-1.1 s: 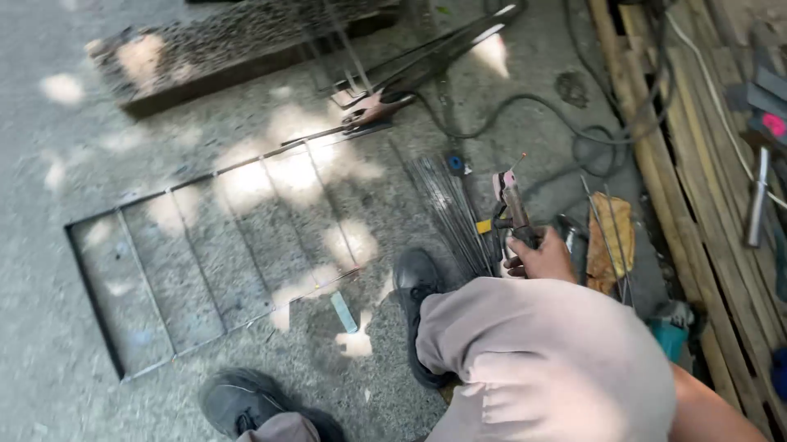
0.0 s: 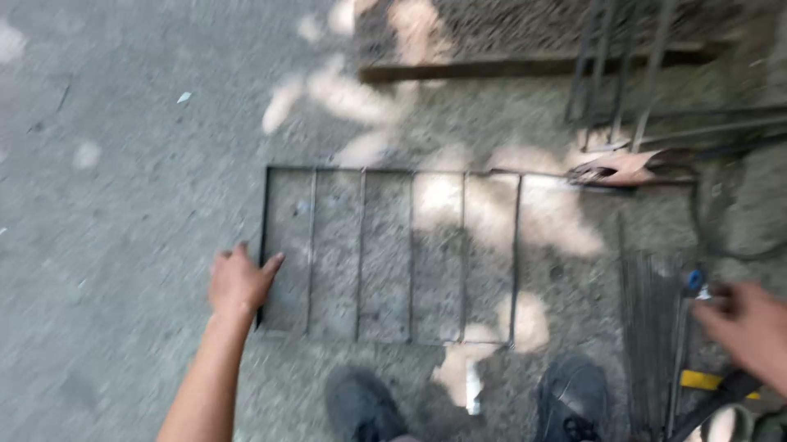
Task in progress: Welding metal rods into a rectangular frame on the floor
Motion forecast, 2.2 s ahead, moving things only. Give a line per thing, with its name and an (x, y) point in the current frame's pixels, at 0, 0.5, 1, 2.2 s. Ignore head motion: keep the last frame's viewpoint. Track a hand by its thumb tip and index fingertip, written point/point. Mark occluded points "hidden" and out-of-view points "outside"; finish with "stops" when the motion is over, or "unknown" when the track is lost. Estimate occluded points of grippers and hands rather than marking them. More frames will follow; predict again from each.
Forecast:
rectangular metal frame with crossbars: (389, 255) (385, 247) (384, 248) (332, 204)
left hand: (280, 258)/(244, 249) (263, 257)/(259, 249) (250, 258)/(248, 250) (220, 251)/(206, 250)
right hand: (671, 303)/(694, 296) (513, 250)/(522, 246) (514, 252)/(522, 237) (451, 196)/(468, 195)

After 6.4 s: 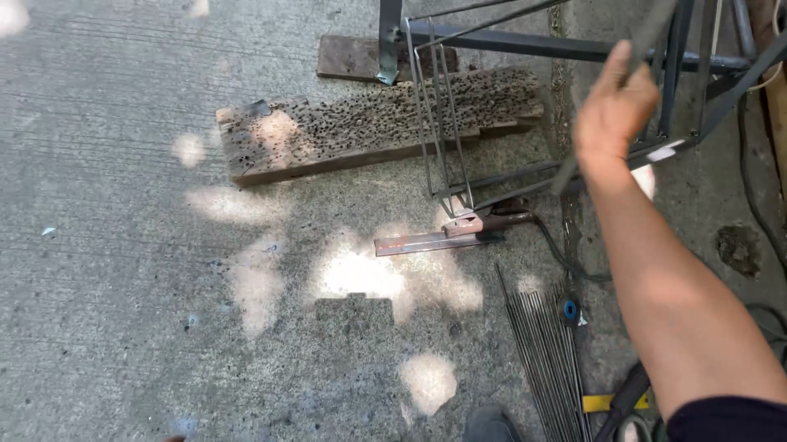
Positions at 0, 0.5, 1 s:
open rectangular flat-bar metal frame: (633, 80) (690, 238) (374, 321)
right hand: (622, 51)/(603, 83) outside (524, 266)/(524, 297)

